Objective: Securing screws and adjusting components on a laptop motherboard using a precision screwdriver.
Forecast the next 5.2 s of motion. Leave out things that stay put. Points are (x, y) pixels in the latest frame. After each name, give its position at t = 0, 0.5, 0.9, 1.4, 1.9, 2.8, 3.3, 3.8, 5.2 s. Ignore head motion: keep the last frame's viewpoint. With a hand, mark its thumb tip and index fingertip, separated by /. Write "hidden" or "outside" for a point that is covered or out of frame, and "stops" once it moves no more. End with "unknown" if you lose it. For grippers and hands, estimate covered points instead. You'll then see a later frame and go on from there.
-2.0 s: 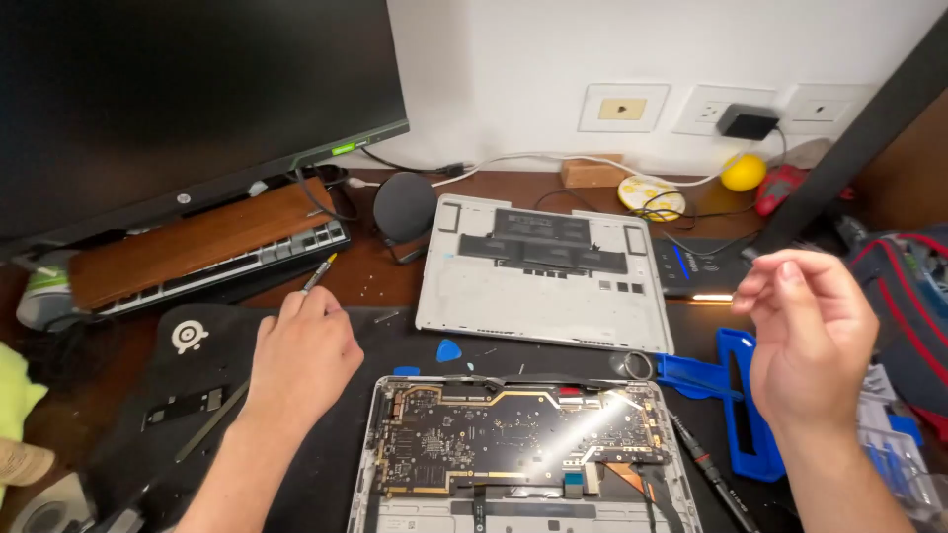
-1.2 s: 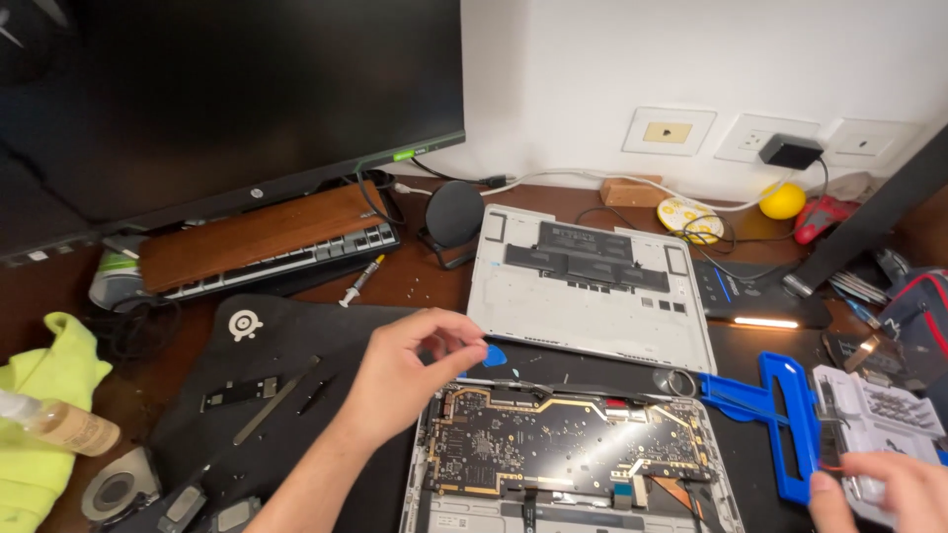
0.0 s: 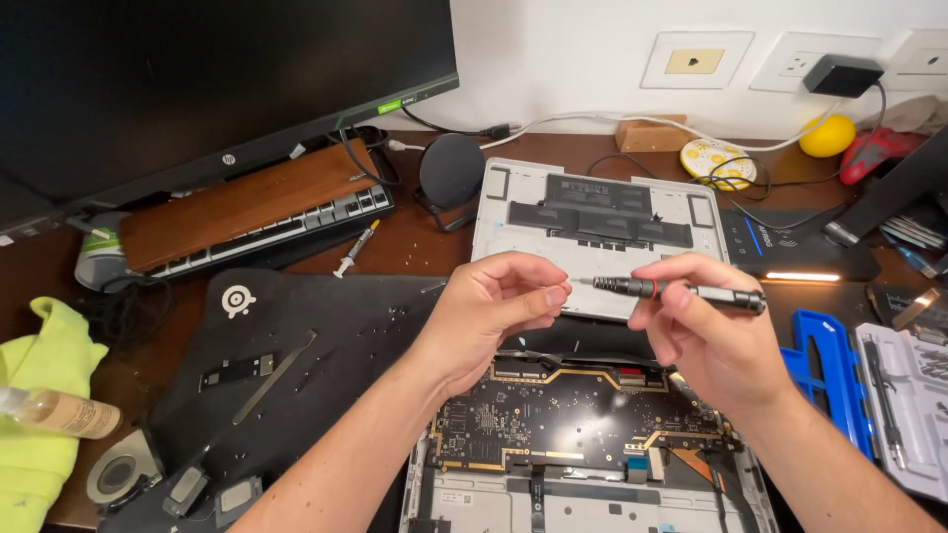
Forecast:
black precision screwdriver with red ring: (674, 292) (675, 305) (673, 302) (676, 299) (672, 297) (690, 305) (650, 322) (649, 328) (629, 333)
tiny screw: (573, 281) (569, 292) (569, 290) (570, 295) (568, 288) (614, 359) (594, 372) (596, 375) hidden
left hand: (559, 294)/(560, 280) (561, 295)/(557, 255) (563, 294)/(555, 251) (568, 302)/(556, 248) (565, 294)/(550, 242) (574, 385)/(583, 341) (553, 330)/(552, 332) (555, 346)/(557, 351) (613, 375)/(612, 381)
right hand: (670, 292)/(642, 277) (652, 302)/(635, 291) (652, 299)/(634, 289) (651, 295)/(633, 290) (634, 301)/(622, 291) (689, 263)/(660, 311) (624, 292)/(625, 342) (616, 299)/(626, 349) (592, 356)/(618, 324)

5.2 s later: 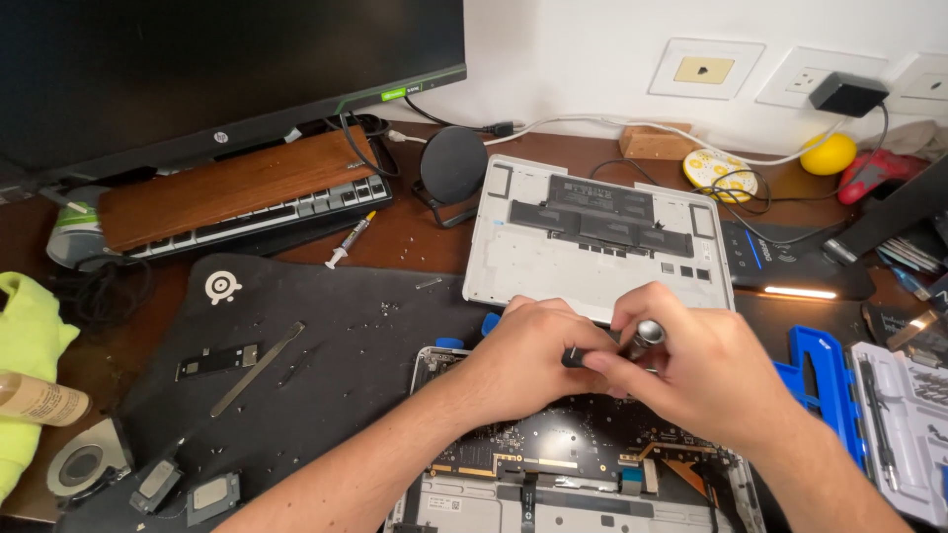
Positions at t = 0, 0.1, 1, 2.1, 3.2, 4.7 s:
black precision screwdriver with red ring: (640, 343) (659, 348) hidden (620, 361) stops
left hand: (617, 385)/(616, 392) (627, 392)/(624, 389) (597, 365)/(631, 299) (585, 369)/(627, 288) (583, 325)/(602, 282) (583, 323)/(603, 288)
right hand: (595, 365)/(624, 333) (621, 358)/(625, 302) (606, 352)/(647, 337) (622, 367)/(648, 345) (632, 370)/(639, 349) (628, 366)/(636, 348)

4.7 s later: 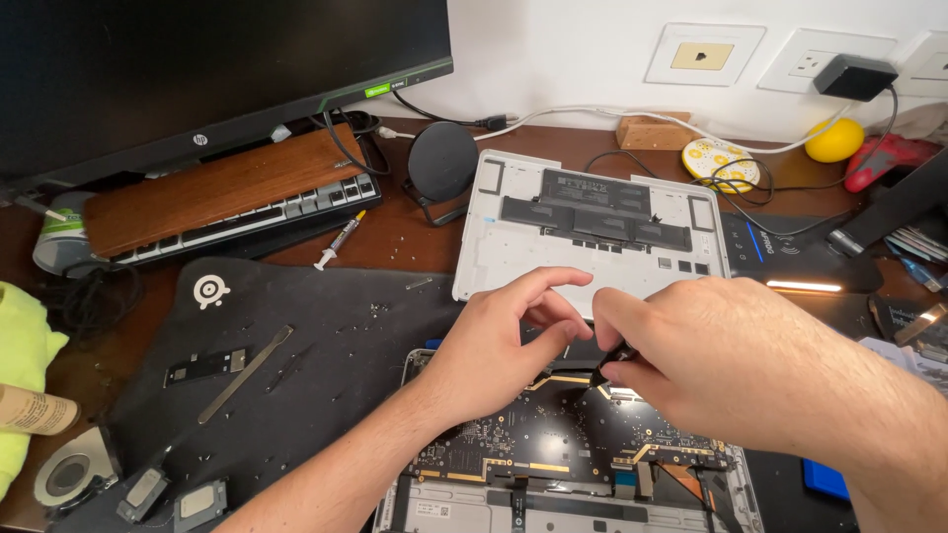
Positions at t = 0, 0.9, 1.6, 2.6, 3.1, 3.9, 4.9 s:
black precision screwdriver with red ring: (615, 360) (702, 297) (718, 279) (713, 287) (702, 293) (704, 313) (691, 324)
left hand: (571, 325)/(592, 287) (551, 297)/(569, 270) (340, 302)/(374, 303) (361, 307)/(371, 317) (515, 320)/(522, 321) (560, 300)/(566, 290) (567, 307)/(573, 298)
right hand: (619, 368)/(628, 349) (675, 320)/(676, 302) (746, 245)/(721, 260) (741, 251)/(717, 261) (736, 278)/(714, 273) (732, 318)/(724, 301) (707, 327)/(703, 317)

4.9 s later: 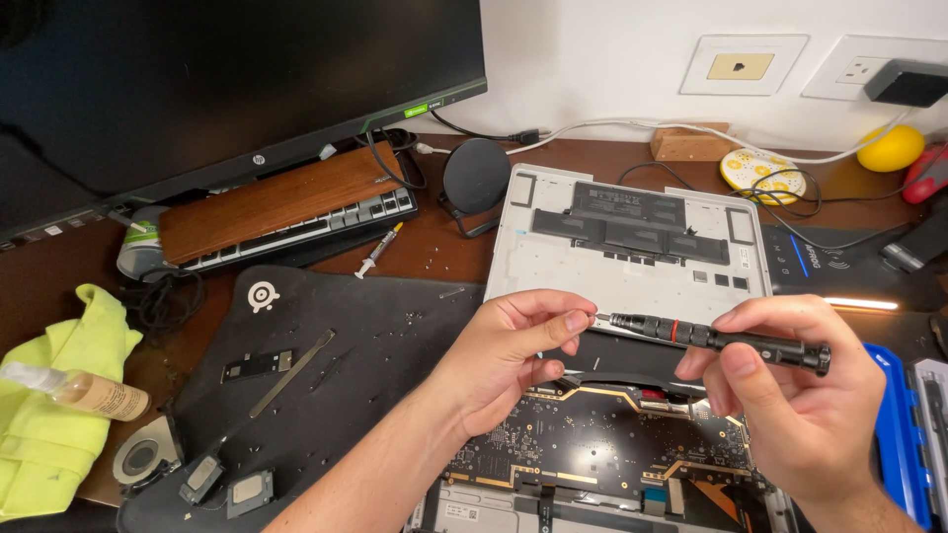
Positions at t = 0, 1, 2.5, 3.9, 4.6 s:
black precision screwdriver with red ring: (714, 339) (708, 320) (642, 359) (576, 353) (568, 351)
tiny screw: (595, 315) (598, 313) (568, 389) hidden hidden
left hand: (587, 319)/(594, 310) (587, 320)/(595, 305) (557, 354)/(564, 365) (549, 356)/(568, 359) (557, 378)/(587, 326)
right hand: (730, 342)/(728, 332) (727, 322)/(720, 311) (650, 352)/(640, 351) (566, 374)/(562, 370) (575, 350)/(585, 344)

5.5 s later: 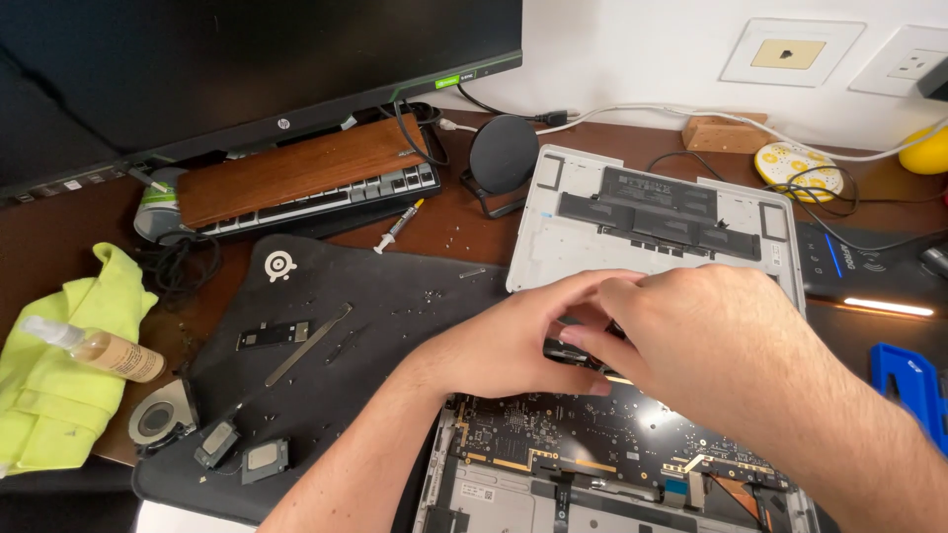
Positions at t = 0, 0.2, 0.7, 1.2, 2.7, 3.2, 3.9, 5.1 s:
black precision screwdriver with red ring: (612, 335) (605, 345) (613, 338) (612, 333) (608, 341) (612, 336) (615, 326) (738, 295)
left hand: (605, 391)/(649, 286) (591, 371)/(641, 274) (581, 363)/(634, 265) (609, 390)/(639, 320) (591, 366)/(635, 279) (595, 376)/(646, 299) (529, 327)/(599, 237) (435, 299)/(438, 303)
right hand: (574, 329)/(639, 321) (609, 353)/(622, 344) (603, 348)/(647, 334) (583, 329)/(643, 329) (609, 348)/(631, 338) (600, 330)/(639, 327) (600, 346)/(619, 331) (793, 253)/(757, 275)

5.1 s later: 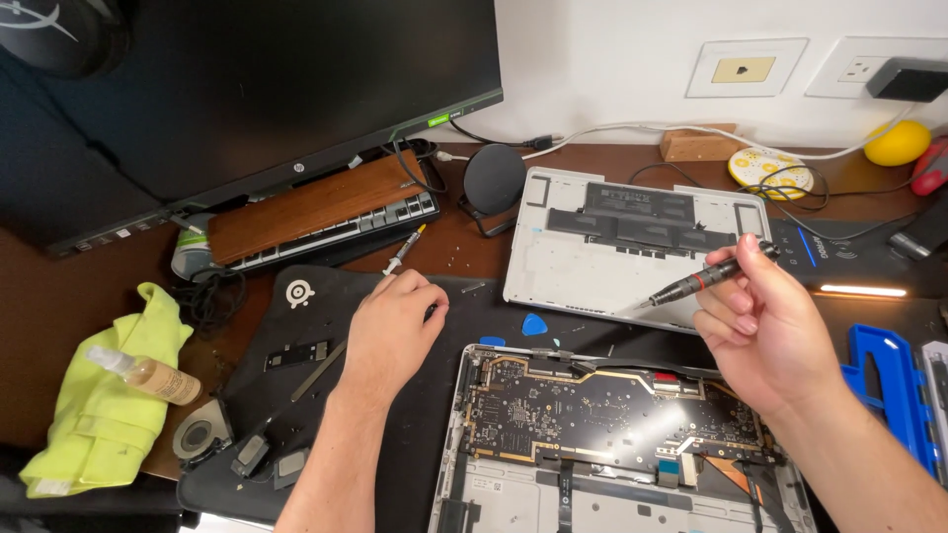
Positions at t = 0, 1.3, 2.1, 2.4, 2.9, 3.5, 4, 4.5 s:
black precision screwdriver with red ring: (702, 278) (698, 285) (694, 285) (663, 285) (738, 297) (694, 338) stops
left hand: (438, 306)/(440, 310) (439, 308)/(440, 316) (448, 314)/(460, 309) (491, 322)/(493, 311) (598, 312)/(591, 288) (588, 330)/(586, 298) stops
right hand: (745, 237)/(717, 259) (738, 242)/(711, 265) (733, 242)/(706, 266) (701, 274)/(678, 274) (790, 278)/(753, 288) (724, 339)/(707, 325) stops

